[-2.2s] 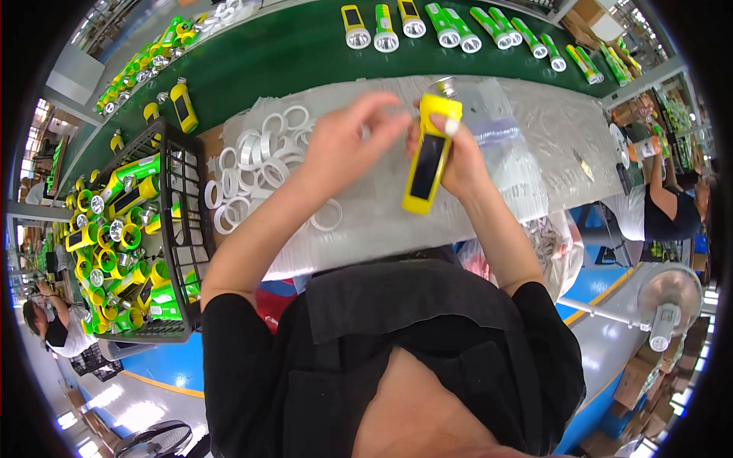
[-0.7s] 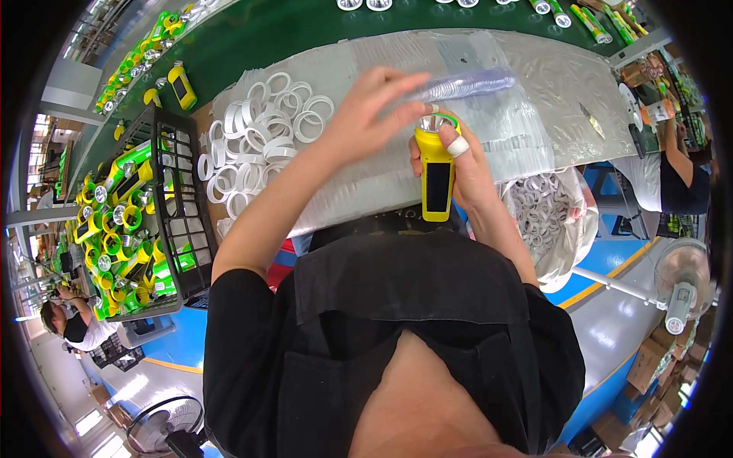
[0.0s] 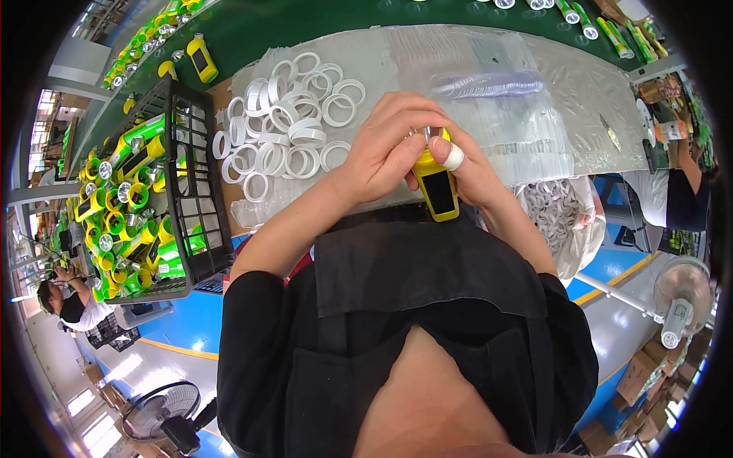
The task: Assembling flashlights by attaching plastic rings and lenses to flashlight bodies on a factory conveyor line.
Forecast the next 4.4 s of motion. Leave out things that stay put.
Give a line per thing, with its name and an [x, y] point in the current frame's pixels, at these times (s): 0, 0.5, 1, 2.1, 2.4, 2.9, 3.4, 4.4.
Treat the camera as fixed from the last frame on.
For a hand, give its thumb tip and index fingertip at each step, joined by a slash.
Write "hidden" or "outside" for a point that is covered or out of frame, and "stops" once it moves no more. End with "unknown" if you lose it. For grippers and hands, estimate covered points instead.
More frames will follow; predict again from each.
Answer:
yellow and green flashlight: [436, 177] [428, 130] [420, 115] [440, 128] [439, 129] [439, 130] [439, 130] [338, 129]
white plastic ring: hidden hidden [360, 57] [454, 93] [450, 91] [458, 81] [458, 82] [254, 82]
clear plastic lens: [428, 133] [427, 94] [417, 85] hidden hidden hidden hidden hidden
left hand: [422, 136]/[442, 122] [394, 91]/[396, 51] [369, 87]/[367, 57] [455, 126]/[446, 91] [455, 124]/[443, 87] [464, 115]/[450, 82] [462, 114]/[450, 80] [285, 45]/[332, 51]
right hand: [433, 134]/[403, 123] [425, 103]/[406, 81] [407, 92]/[400, 70] [469, 110]/[456, 76] [465, 105]/[457, 77] [462, 81]/[493, 64] [447, 84]/[448, 33] [377, 134]/[345, 152]

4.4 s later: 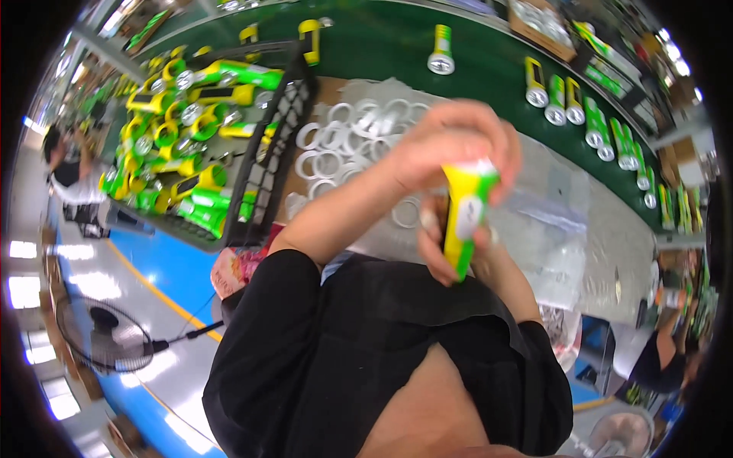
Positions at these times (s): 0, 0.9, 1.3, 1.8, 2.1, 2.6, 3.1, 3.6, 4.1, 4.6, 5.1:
yellow and green flashlight: [465, 215] [478, 179] [487, 182] [499, 105] [524, 90] stops
white plastic ring: [470, 167] [493, 134] [497, 140] [499, 105] [519, 103] stops
pair of yellow and green flashlights: hidden hidden hidden hidden hidden hidden [223, 136] [214, 206] [227, 206] [177, 152] [538, 96]
yellow and green flashlight: hidden hidden hidden hidden hidden [223, 191] [229, 190] [219, 176] [126, 129] [94, 129] [313, 20]
yellow and green flashlight: hidden hidden hidden hidden hidden [211, 171] [225, 173] [219, 169] [135, 102] [101, 98] [349, 7]
left hand: [477, 136]/[492, 157] [487, 95]/[511, 123] [493, 130]/[510, 112] [430, 163]/[438, 111] [222, 167]/[220, 139] [193, 200]/[201, 179] [200, 206]/[207, 165] [200, 199]/[201, 176] [142, 139]/[140, 125] [123, 122]/[121, 115] [337, 42]/[349, 39]
right hand: [478, 228]/[437, 221] [469, 185]/[459, 172] [495, 189]/[466, 169] [507, 108]/[495, 84] [535, 80]/[528, 61] [261, 126]/[264, 108] [244, 141]/[237, 120] [225, 223]/[229, 198] [232, 226]/[233, 205] [184, 176]/[185, 154] [569, 146]/[570, 113]

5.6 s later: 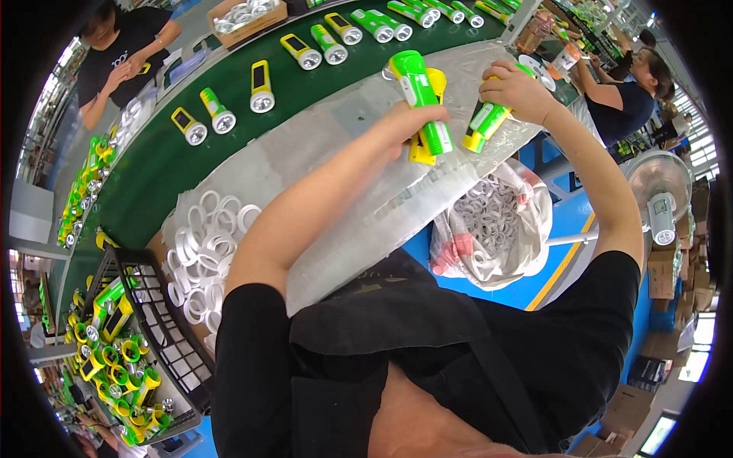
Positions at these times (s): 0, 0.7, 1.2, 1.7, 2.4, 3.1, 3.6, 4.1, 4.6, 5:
pair of yellow and green flashlights: [495, 112] [469, 106] stops
yellow and green flashlight: [421, 101] [452, 120] stops
yellow and green flashlight: hidden hidden [137, 352] [92, 363] [56, 336] [381, 115] [347, 155] [333, 239] [323, 266] [361, 238]
yellow and green flashlight: hidden hidden hidden [83, 366] [39, 315] [502, 71] [478, 91] [449, 119] stops
left hand: [449, 114]/[441, 113] [395, 120]/[379, 81] [144, 354]/[125, 334] [96, 368]/[80, 355] [54, 320]/[47, 318] [402, 69]/[391, 74] [348, 107]/[344, 107] [262, 189]/[272, 179] [299, 232]/[311, 214] [329, 175]/[315, 147]
right hand: [503, 100]/[484, 93] [500, 95]/[490, 72] [499, 76]/[490, 59] [456, 46]/[456, 29] [459, 73]/[468, 60] [483, 91]/[491, 82] [463, 84]/[471, 67] [319, 238]/[296, 215] [295, 249]/[288, 228] [349, 202]/[331, 191]

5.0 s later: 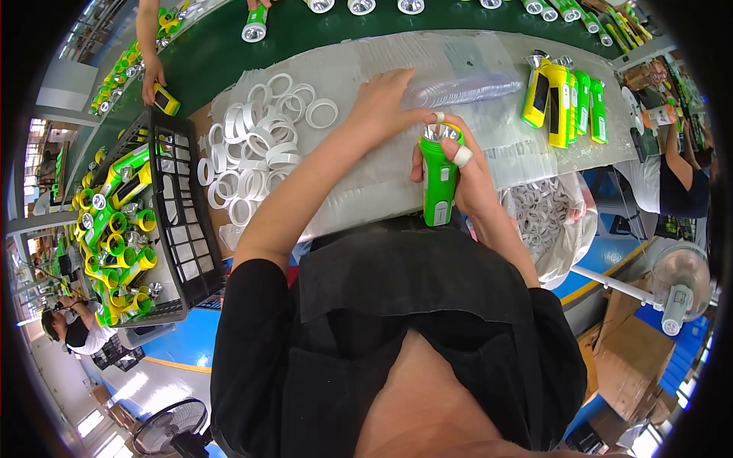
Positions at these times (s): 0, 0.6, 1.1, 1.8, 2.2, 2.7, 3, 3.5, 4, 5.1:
yellow and green flashlight: [440, 175] [429, 174] [389, 176] [371, 110] [371, 114] [384, 120] [382, 121] [384, 132] [385, 129] outside
clear plastic lens: [412, 92] [423, 129] [388, 126] [381, 80] hidden hidden hidden hidden hidden hidden
white plastic ring: hidden hidden hidden [329, 57] [357, 73] [386, 78] [381, 86] [383, 88] [392, 85] outside
left hand: [422, 101]/[415, 69] [417, 137]/[431, 111] [380, 133]/[398, 110] [339, 82]/[336, 63] [375, 110]/[373, 80] [414, 118]/[400, 82] [421, 112]/[403, 83] [423, 104]/[408, 73] [422, 105]/[409, 75] outside
right hand: [446, 133]/[425, 116] [426, 136]/[406, 121] [389, 130]/[372, 118] [374, 91]/[368, 67] [383, 84]/[372, 52] [418, 92]/[400, 57] [419, 98]/[406, 70] [410, 87]/[419, 40] [398, 92]/[433, 62] [548, 82]/[567, 79]

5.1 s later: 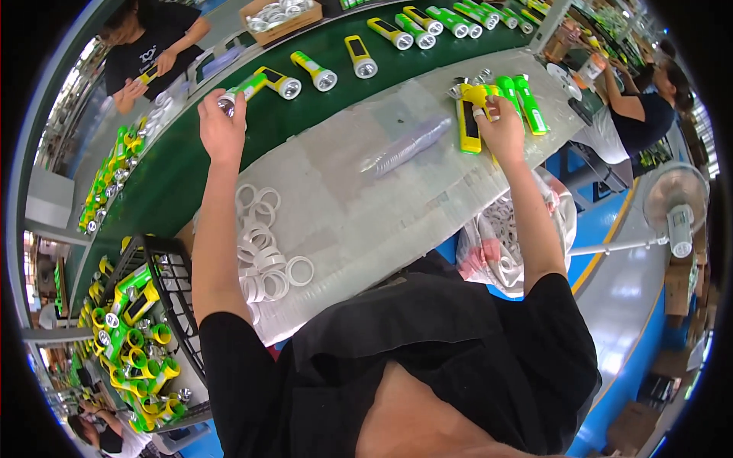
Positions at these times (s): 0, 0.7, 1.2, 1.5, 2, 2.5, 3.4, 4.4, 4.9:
yellow and green flashlight: [487, 114] [448, 133] [377, 265] [411, 235] [390, 241] [344, 226] [329, 221] [339, 214] [352, 213]
yellow and green flashlight: [238, 96] [231, 141] stops
white plastic ring: [227, 105] [234, 153] stops
clear plastic lens: hidden hidden hidden [367, 167] [378, 196] [343, 179] [326, 188] hidden hidden
white plastic ring: hidden hidden hidden hidden hidden hidden [342, 123] [324, 170] [356, 168]
left hand: [241, 95]/[224, 92] [412, 131]/[398, 103] [363, 217]/[377, 201] [374, 171]/[361, 146] [369, 206]/[381, 179] [313, 187]/[307, 155] [345, 146]/[331, 132] [329, 198]/[325, 170] [375, 192]/[354, 166]
right hand: [475, 105]/[491, 92] [435, 145]/[453, 105] [358, 215]/[347, 208] [407, 187]/[389, 180] [378, 199]/[364, 192] [344, 181]/[324, 172] [323, 196]/[310, 175] [336, 179]/[331, 132] [371, 179]/[355, 153]

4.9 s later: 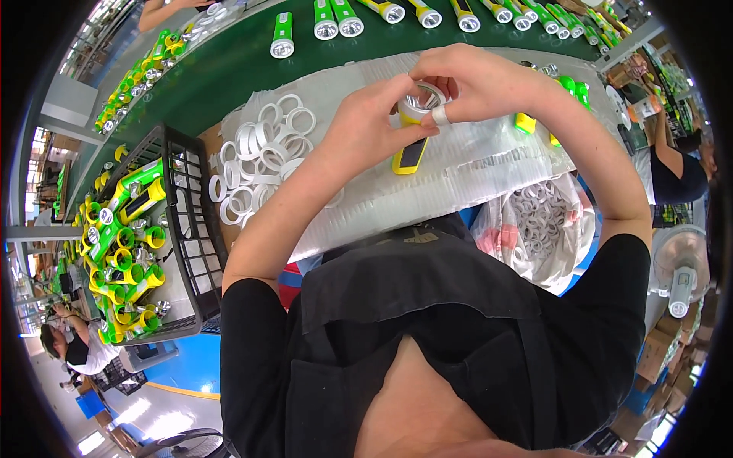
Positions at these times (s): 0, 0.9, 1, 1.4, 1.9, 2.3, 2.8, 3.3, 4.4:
yellow and green flashlight: [413, 135] [417, 142] [419, 140] [418, 141] [415, 139] [413, 134] [395, 173] [255, 46] [268, 49]
yellow and green flashlight: [526, 119] [526, 119] [526, 119] [526, 119] [526, 119] [526, 119] [526, 119] [524, 103] [423, 190]
white plastic ring: [420, 100] [431, 96] [432, 100] [432, 101] [427, 95] [420, 94] [374, 128] [247, 57] [262, 65]
left hand: [432, 129]/[419, 97] [443, 126]/[431, 95] [445, 125]/[433, 93] [443, 124]/[427, 95] [435, 122]/[420, 94] [429, 119]/[410, 88] [381, 118]/[400, 98] [260, 49]/[245, 40] [426, 142]/[442, 126]
right hand: [434, 113]/[422, 86] [433, 107]/[460, 80] [435, 122]/[450, 89] [423, 119]/[440, 88] [412, 98]/[428, 69] [414, 108]/[419, 49] [397, 207]/[385, 201] [514, 84]/[533, 84] [413, 141]/[395, 132]

